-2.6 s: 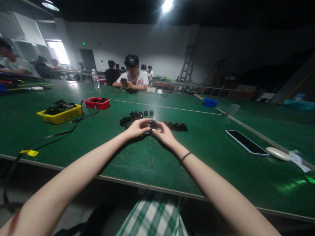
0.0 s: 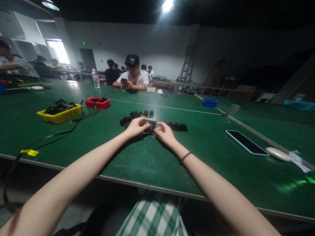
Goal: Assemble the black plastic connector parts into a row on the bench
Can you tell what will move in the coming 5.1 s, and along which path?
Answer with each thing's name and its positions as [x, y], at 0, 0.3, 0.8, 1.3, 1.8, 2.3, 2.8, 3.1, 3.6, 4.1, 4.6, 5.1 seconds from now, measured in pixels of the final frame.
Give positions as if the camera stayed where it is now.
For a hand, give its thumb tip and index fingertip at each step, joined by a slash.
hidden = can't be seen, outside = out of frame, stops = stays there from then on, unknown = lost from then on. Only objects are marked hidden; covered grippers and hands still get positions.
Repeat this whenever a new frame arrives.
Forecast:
black plastic connector block: [153, 125] [152, 125] [153, 125] [153, 125] [153, 125] [153, 126] [154, 128] [154, 128] [155, 130] [156, 132] stops
left hand: [150, 125]/[150, 122] [150, 124]/[149, 123] [150, 124]/[149, 124] [150, 125]/[149, 123] [151, 126]/[151, 122] [151, 127]/[149, 125] [151, 130]/[150, 128] [151, 132]/[150, 129] [152, 134]/[151, 131] [152, 134]/[153, 133] [147, 125]/[149, 125] [144, 122]/[147, 121]
right hand: [155, 130]/[154, 125] [155, 130]/[154, 125] [154, 130]/[154, 125] [155, 129]/[155, 125] [156, 130]/[156, 125] [157, 129]/[158, 124] [157, 131]/[158, 124] [158, 132]/[158, 125] [160, 129]/[158, 126] [160, 129]/[159, 126] stops

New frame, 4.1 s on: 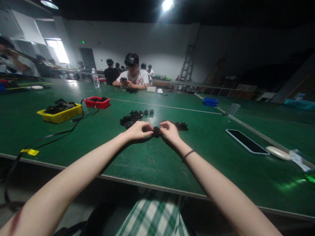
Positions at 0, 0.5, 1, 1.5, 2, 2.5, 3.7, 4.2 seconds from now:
left hand: [153, 133]/[153, 132] [147, 124]/[150, 124] [145, 122]/[147, 121] [136, 119]/[142, 117] [138, 121]/[142, 119] [139, 123]/[142, 121] [138, 126]/[142, 121] [139, 124]/[146, 120]

